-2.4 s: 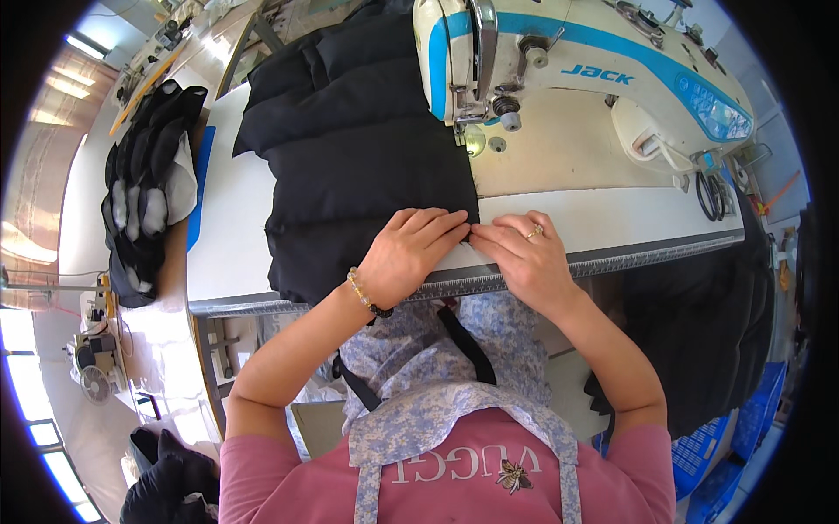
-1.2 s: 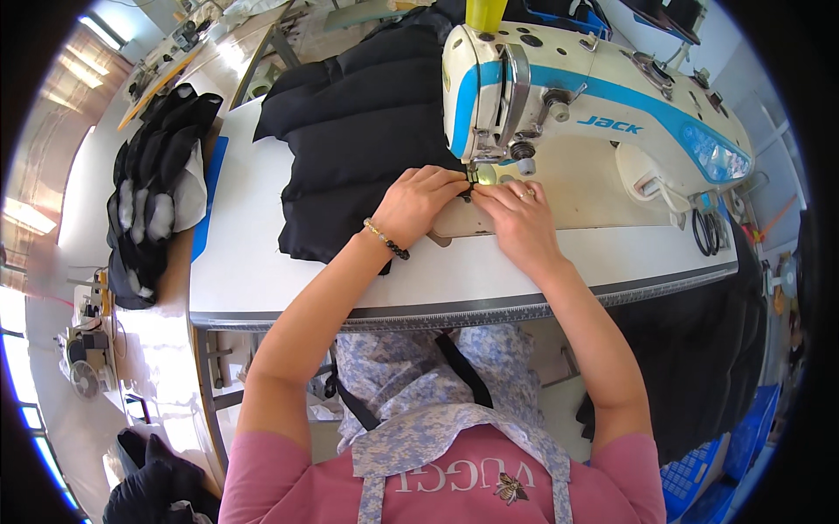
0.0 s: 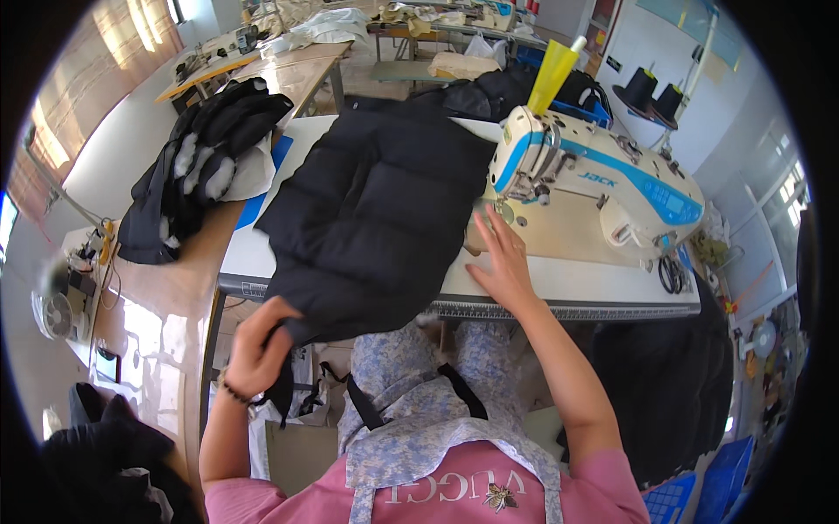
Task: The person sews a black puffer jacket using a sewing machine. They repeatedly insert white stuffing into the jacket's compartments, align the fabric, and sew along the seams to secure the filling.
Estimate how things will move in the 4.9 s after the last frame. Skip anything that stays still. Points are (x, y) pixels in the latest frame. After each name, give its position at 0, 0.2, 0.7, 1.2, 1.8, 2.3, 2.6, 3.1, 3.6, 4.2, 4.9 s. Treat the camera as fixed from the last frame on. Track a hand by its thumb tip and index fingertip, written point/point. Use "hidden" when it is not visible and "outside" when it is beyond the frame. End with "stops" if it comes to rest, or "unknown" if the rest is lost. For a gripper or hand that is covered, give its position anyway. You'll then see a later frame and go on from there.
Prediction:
black quilted jacket panel: (367, 210) (379, 271) (715, 300) (651, 382) (662, 383) stops
black quilted jacket panel: (190, 151) (190, 151) (190, 151) (190, 151) (190, 151) (190, 151) (171, 169) (235, 229) (309, 305) (376, 299) (391, 300)
left hand: (285, 330)/(293, 317) (110, 324)/(102, 295) (587, 302)/(609, 291) (570, 413)/(585, 414) (333, 222)/(338, 204) (182, 252)/(147, 227) (144, 224)/(139, 209) (324, 215)/(329, 195) (299, 206)/(291, 191) (446, 201)/(452, 188) (435, 169)/(429, 169)
right hand: (476, 265)/(477, 216) (459, 280)/(445, 255) (784, 351)/(788, 328) (689, 422)/(700, 412) (468, 362)/(449, 358) (470, 299)/(457, 294) (472, 294)/(458, 290) (383, 225)/(379, 217) (460, 333)/(458, 300) (460, 324)/(458, 304) (470, 327)/(483, 300)

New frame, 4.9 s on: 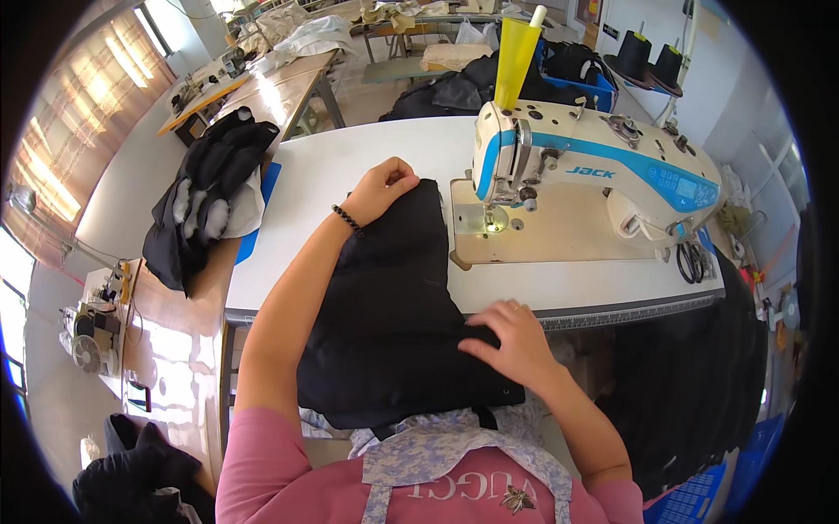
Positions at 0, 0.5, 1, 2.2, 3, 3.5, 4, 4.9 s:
black quilted jacket panel: (393, 314) (389, 312) (388, 314) (412, 328) (407, 323) (411, 314) (415, 302) (396, 290)
left hand: (414, 180)/(410, 180) (407, 188)/(407, 176) (388, 173)/(384, 171) (477, 220)/(465, 217) (476, 265)/(487, 251) (482, 277)/(496, 261) (472, 241)/(490, 229) (399, 259)/(410, 228)
right hand: (462, 344)/(476, 315) (414, 220)/(426, 207) (385, 258)/(396, 235) (493, 319)/(474, 293) (503, 335)/(488, 324) (512, 315)/(501, 309) (506, 278)/(495, 272) (460, 360)/(450, 334)

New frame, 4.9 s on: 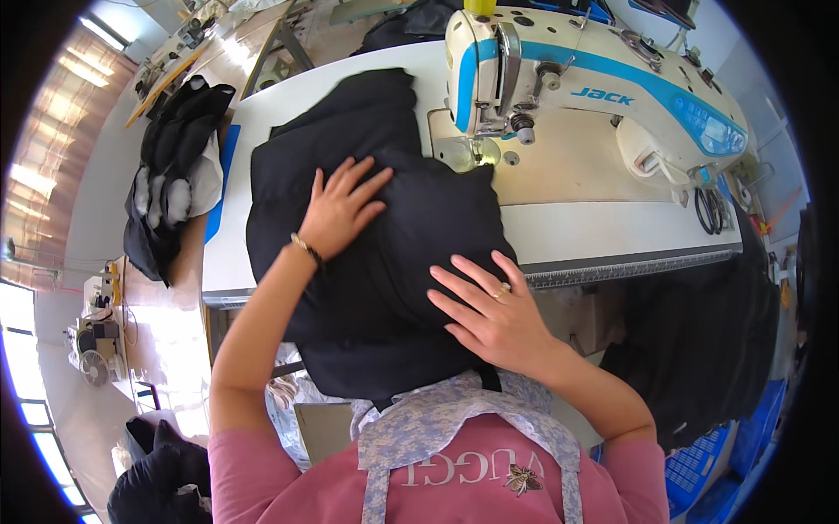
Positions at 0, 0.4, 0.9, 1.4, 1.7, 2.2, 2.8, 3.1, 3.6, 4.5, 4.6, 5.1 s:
black quilted jacket panel: (380, 242) (358, 225) (373, 221) (379, 218) (374, 213) (376, 218) (378, 211) (380, 214) (385, 211) (372, 229) (369, 227) (370, 216)
tuft of white stuffing: hidden hidden hidden hidden hidden hidden hidden hidden hidden (502, 363) (501, 353) (452, 343)
left hand: (378, 208)/(388, 172) (436, 139)/(429, 120) (404, 117)/(401, 110) (414, 123)/(409, 116) (438, 137)/(436, 127) (451, 133)/(448, 121) (450, 111)/(451, 104) (446, 121)/(450, 98) (346, 250)/(343, 208) (396, 372)/(423, 331) (398, 374)/(424, 333) (377, 377)/(409, 340)
right hand: (455, 323)/(440, 295) (421, 298)/(406, 266) (448, 275)/(459, 261) (465, 229)/(482, 198) (461, 232)/(462, 194) (470, 227)/(472, 200) (474, 203)/(474, 178) (486, 226)/(487, 197) (491, 343)/(495, 344) (486, 376)/(486, 368) (494, 364)/(492, 352) (438, 332)/(424, 302)

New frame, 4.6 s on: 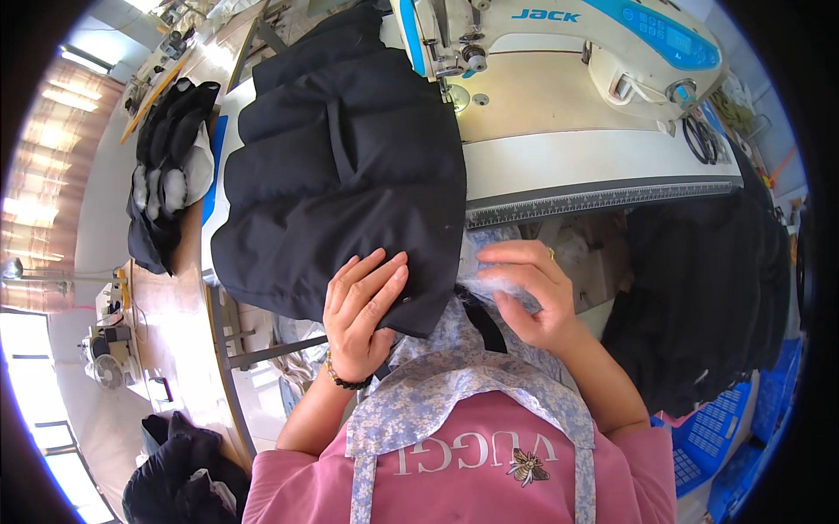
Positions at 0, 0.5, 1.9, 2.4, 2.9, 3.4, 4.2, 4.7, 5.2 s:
black quilted jacket panel: (343, 170) (343, 160) (340, 156) (339, 154) (339, 156) (345, 156) (347, 175) (352, 165) (341, 125)
tuft of white stuffing: (490, 286) (441, 284) (413, 241) (399, 229) (423, 214) hidden hidden hidden hidden
left hand: (388, 320)/(406, 269) (365, 322)/(389, 274) (351, 311)/(363, 251) (351, 310)/(361, 252) (352, 305)/(362, 253) (383, 318)/(392, 274) (459, 249)/(470, 220) (460, 230)/(482, 205) (439, 151)/(462, 136)
right hand: (485, 299)/(480, 284) (427, 275)/(406, 241) (424, 242)/(430, 225) (420, 240)/(423, 220) (432, 224)/(431, 216) (446, 247)/(440, 229) (486, 316)/(473, 308) (497, 315)/(486, 307) (481, 237)/(471, 225)

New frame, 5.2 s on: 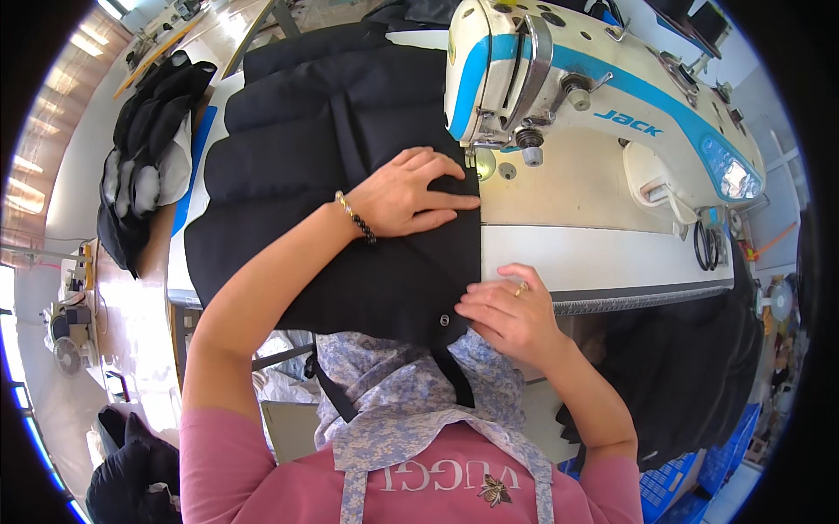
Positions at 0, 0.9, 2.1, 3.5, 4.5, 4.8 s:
black quilted jacket panel: (341, 164) (350, 135) (346, 97) (253, 214) (336, 253) (331, 256)
left hand: (444, 215)/(473, 204) (433, 238)/(462, 223) (431, 183)/(466, 174) (179, 289)/(162, 275) (351, 140)/(357, 113) (334, 173)/(345, 144)
right hand: (470, 319)/(463, 309) (484, 277)/(468, 257) (490, 200)/(479, 187) (351, 196)/(341, 159) (404, 360)/(420, 340) (502, 298)/(511, 253)

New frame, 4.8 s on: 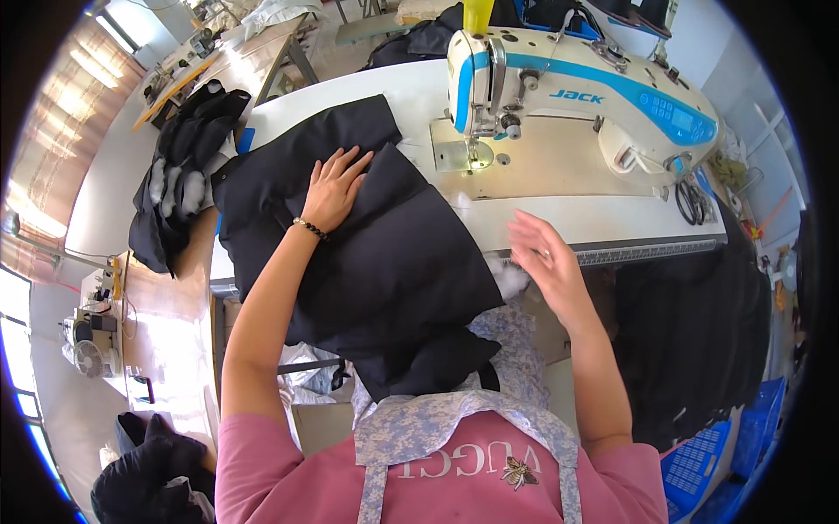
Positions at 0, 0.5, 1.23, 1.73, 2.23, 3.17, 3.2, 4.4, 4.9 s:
black quilted jacket panel: (361, 249) (360, 258) (356, 260) (343, 242) (351, 237) (357, 229) (358, 226) (391, 252) (385, 245)
left hand: (361, 177)/(368, 154) (399, 253)/(407, 223) (382, 131)/(374, 133) (365, 108)/(362, 102) (333, 70)/(329, 67) (353, 63)/(347, 62) (359, 67)/(354, 64) (452, 146)/(438, 138) (447, 258)/(476, 245)
right hand: (508, 247)/(510, 215) (439, 297)/(473, 295) (451, 187)/(471, 158) (354, 187)/(357, 145) (467, 161)/(456, 157) (411, 225)/(422, 173) (408, 231)/(414, 177) (470, 266)/(471, 237) (474, 328)/(468, 302)

